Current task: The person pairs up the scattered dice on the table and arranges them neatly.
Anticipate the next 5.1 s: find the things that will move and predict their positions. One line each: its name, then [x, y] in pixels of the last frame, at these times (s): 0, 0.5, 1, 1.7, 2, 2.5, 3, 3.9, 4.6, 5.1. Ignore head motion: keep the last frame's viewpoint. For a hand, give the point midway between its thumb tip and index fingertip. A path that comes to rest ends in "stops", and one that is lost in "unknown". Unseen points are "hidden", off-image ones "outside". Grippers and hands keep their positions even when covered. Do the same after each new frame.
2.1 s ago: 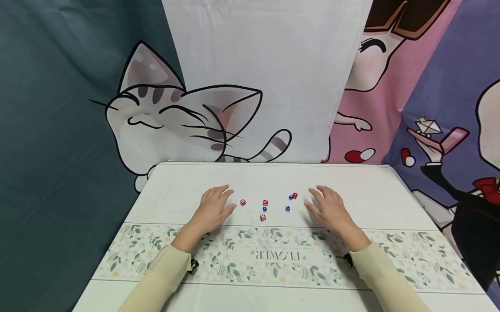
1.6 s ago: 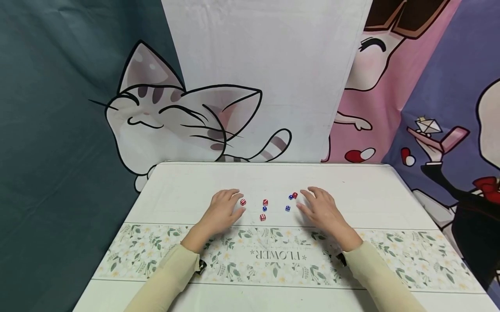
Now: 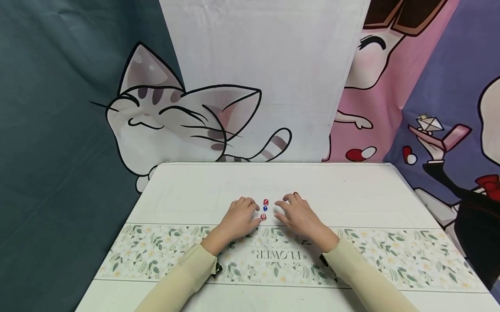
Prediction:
red die: [263, 217] [263, 217] [263, 217] [263, 221] [263, 225] [265, 231] [265, 235] stops
left hand: [259, 216] [261, 218] [261, 219] [261, 225] [262, 229] [263, 235] [263, 240] stops
right hand: [275, 210] [268, 215] [264, 218] [264, 224] [264, 228] [265, 234] [266, 238] [267, 206] stops

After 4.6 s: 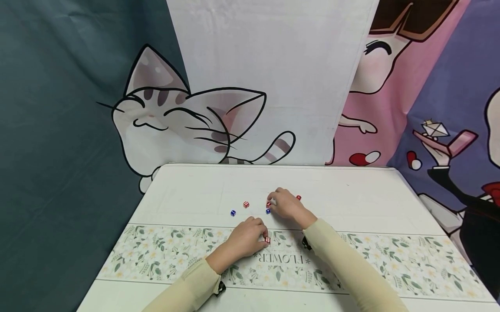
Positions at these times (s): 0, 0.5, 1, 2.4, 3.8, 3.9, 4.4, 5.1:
red die: [269, 205] [270, 204] [274, 206] [278, 218] [280, 235] [280, 236] [278, 242] [278, 242]
right hand: [268, 204] [270, 206] [275, 209] [279, 222] [282, 240] [281, 241] [280, 244] [279, 245]

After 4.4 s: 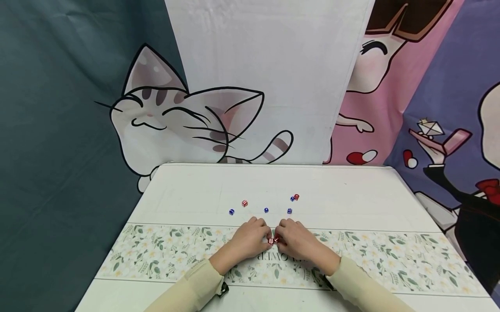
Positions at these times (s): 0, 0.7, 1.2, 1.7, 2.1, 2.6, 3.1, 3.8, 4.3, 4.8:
blue die: [266, 210] [266, 210] [266, 210] [266, 210] [267, 211] [267, 214] [268, 221] [269, 226] stops
left hand: [270, 245] [269, 244] [264, 221] [266, 211] [265, 213] [266, 217] [268, 224] [269, 230] stops
right hand: [279, 242] [277, 243] [278, 244] [278, 243] [278, 243] [277, 243] [277, 243] [277, 243] [278, 243] [284, 223]

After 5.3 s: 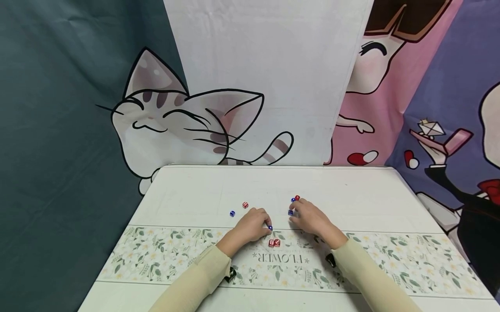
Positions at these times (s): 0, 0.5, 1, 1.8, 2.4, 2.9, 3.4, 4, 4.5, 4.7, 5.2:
blue die: [291, 212] [291, 212] [290, 214] [283, 224] [277, 229] stops
left hand: [270, 231] [270, 231] [270, 231] [270, 231] [271, 232] [272, 233] [269, 231] [241, 211] [230, 215] stops
right hand: [289, 215] [291, 215] [291, 218] [283, 228] [278, 233] stops

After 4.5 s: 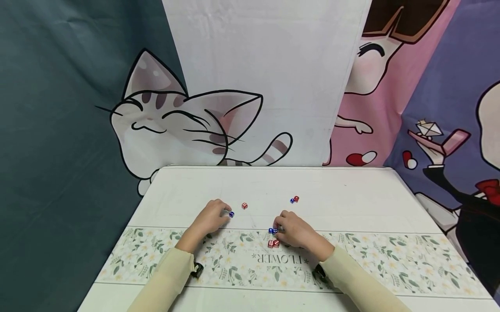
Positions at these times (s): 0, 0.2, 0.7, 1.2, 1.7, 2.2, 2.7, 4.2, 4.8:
blue die: [231, 214] [231, 214] [234, 215] [247, 218] [257, 219] [264, 220] [269, 220] stops
left hand: [229, 216] [229, 216] [232, 218] [245, 221] [255, 223] [262, 223] [267, 222] stops
right hand: [275, 235] [275, 235] [275, 235] [275, 235] [275, 235] [275, 235] [275, 235] [292, 203] [292, 203]

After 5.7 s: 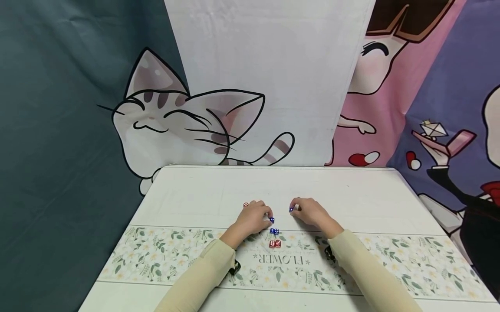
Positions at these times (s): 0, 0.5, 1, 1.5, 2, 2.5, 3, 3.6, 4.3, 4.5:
blue die: [291, 210] [286, 217] [280, 220] stops
red die: [245, 205] [245, 205] [245, 205] [245, 205] [245, 205] [245, 205] [246, 205] [253, 208] [265, 209] [268, 210]
left hand: [271, 222] [273, 223] [272, 223] [272, 223] [268, 217] [247, 204] [245, 207] [253, 209] [264, 212] [267, 213]
right hand: [291, 213] [286, 220] [280, 224] stops

